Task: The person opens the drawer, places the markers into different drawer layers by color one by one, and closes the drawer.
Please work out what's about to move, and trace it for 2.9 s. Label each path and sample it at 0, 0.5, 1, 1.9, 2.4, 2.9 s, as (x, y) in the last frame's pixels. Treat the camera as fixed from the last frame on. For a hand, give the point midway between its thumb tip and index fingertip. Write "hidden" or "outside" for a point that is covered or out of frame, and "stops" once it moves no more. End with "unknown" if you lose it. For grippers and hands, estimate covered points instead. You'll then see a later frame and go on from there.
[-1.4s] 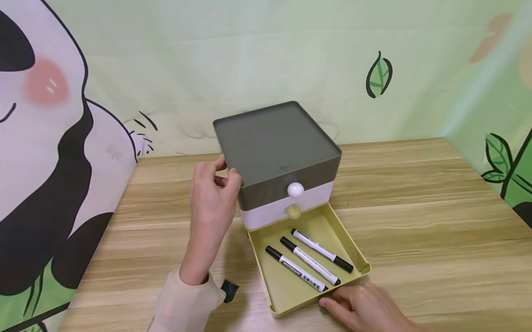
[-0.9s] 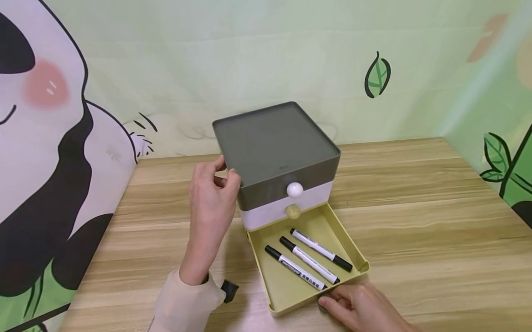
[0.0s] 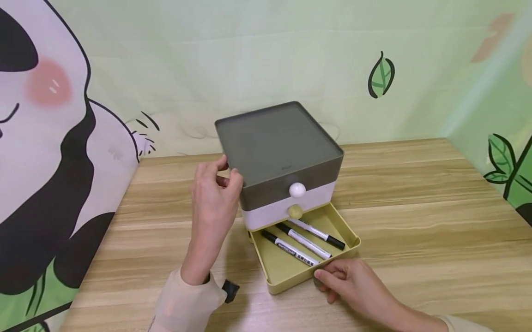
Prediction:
yellow-green plastic drawer: (303, 249) (300, 243) (298, 239) (293, 231) (288, 227) hidden
right hand: (311, 270) (304, 255) (299, 248) (291, 235) (287, 227) unknown

